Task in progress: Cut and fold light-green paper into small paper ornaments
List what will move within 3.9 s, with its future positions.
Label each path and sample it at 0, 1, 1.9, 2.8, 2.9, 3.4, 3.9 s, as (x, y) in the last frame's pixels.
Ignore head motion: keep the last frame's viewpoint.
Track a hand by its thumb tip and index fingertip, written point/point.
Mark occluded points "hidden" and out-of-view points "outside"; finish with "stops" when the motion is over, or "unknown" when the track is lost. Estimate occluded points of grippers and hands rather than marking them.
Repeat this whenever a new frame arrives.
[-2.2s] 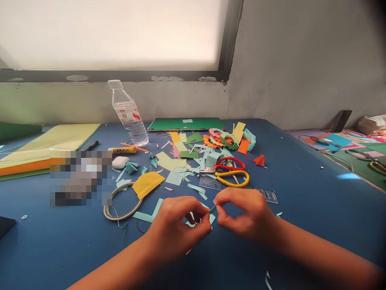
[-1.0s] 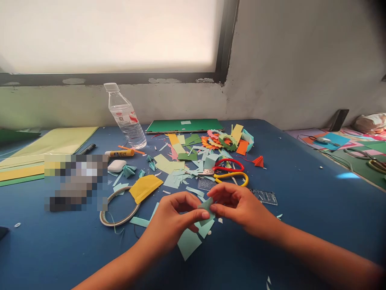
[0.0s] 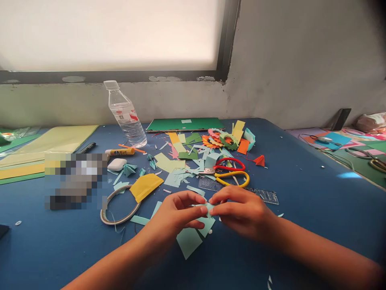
small light-green folded paper: (209, 209) (212, 214) (210, 214) (208, 219) (209, 218) (205, 213) (209, 217)
left hand: (213, 208)/(206, 206) (213, 215)/(211, 220) (213, 216)/(210, 219) (205, 223)/(206, 237) (206, 223)/(206, 237) (202, 215)/(202, 231) (205, 222)/(214, 217)
right hand: (220, 213)/(211, 218) (213, 214)/(215, 219) (213, 214)/(213, 219) (217, 221)/(208, 220) (218, 220)/(210, 218) (224, 188)/(229, 186) (216, 219)/(214, 227)

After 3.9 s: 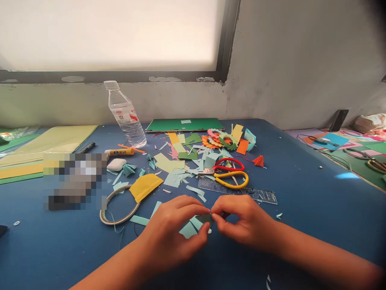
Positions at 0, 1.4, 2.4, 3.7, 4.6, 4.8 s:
small light-green folded paper: (208, 217) (210, 201) (207, 214) stops
left hand: (204, 222)/(213, 217) (197, 206)/(201, 207) (207, 208)/(204, 210) (197, 218)/(201, 223) (197, 220)/(199, 227) (195, 221)/(197, 230)
right hand: (215, 218)/(214, 227) (226, 195)/(223, 200) (217, 217)/(209, 221) (216, 213)/(211, 213) stops

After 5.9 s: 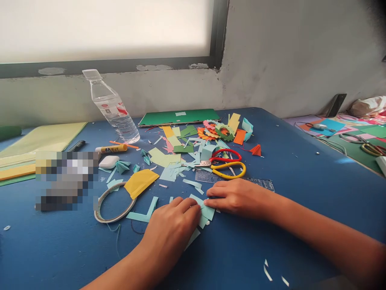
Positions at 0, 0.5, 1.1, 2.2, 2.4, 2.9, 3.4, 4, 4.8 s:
left hand: (192, 217)/(197, 217) (186, 224)/(197, 220) (193, 219)/(197, 223) (200, 214)/(198, 218) (201, 213)/(198, 219) (195, 206)/(201, 209) (197, 206)/(200, 209) (194, 206)/(195, 216) (191, 213)/(194, 214)
right hand: (213, 206)/(209, 206) (213, 204)/(209, 204) (206, 214)/(203, 211) (213, 223)/(208, 206) (210, 212)/(210, 212) (207, 204)/(203, 204) (206, 202)/(206, 204) (210, 210)/(206, 213) (212, 211)/(207, 212)

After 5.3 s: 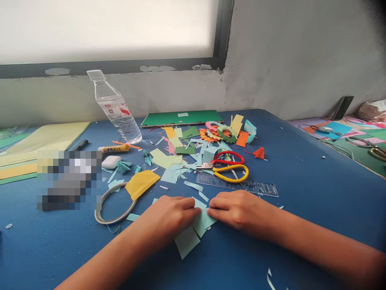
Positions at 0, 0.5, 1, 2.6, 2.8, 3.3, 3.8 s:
left hand: (192, 216)/(195, 218) (196, 210)/(201, 215) (197, 208)/(199, 212) (197, 214)/(199, 219) (196, 213)/(198, 217) (195, 217)/(194, 220) (198, 224)/(200, 217)
right hand: (214, 215)/(211, 215) (213, 216)/(207, 215) (213, 217)/(204, 214) (213, 216)/(205, 213) (213, 216)/(205, 214) (211, 217)/(204, 213) (216, 219)/(221, 214)

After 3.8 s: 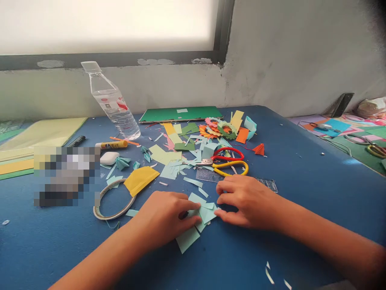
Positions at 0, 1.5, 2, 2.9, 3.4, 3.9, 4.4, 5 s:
small light-green folded paper: (203, 209) (204, 207) (207, 206) (209, 204) stops
left hand: (198, 219)/(200, 213) (196, 210)/(202, 213) (196, 214)/(205, 219) (198, 230)/(210, 222) (201, 221)/(206, 216) (205, 207)/(208, 212) (195, 195)/(198, 201) (204, 206)/(208, 211)
right hand: (216, 215)/(220, 209) (212, 202)/(214, 205) (211, 203)/(212, 206) (219, 217)/(216, 216) (219, 215)/(223, 214) (213, 205)/(212, 208) (219, 199)/(219, 208) (217, 203)/(213, 208)

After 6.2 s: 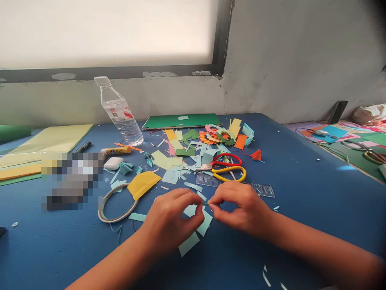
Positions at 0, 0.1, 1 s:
small light-green folded paper: (206, 204) (205, 202) (205, 196)
left hand: (198, 205)/(202, 210) (195, 203)/(199, 208) (201, 195)/(201, 205)
right hand: (212, 205)/(213, 212) (213, 203)/(214, 210) (210, 200)/(209, 199)

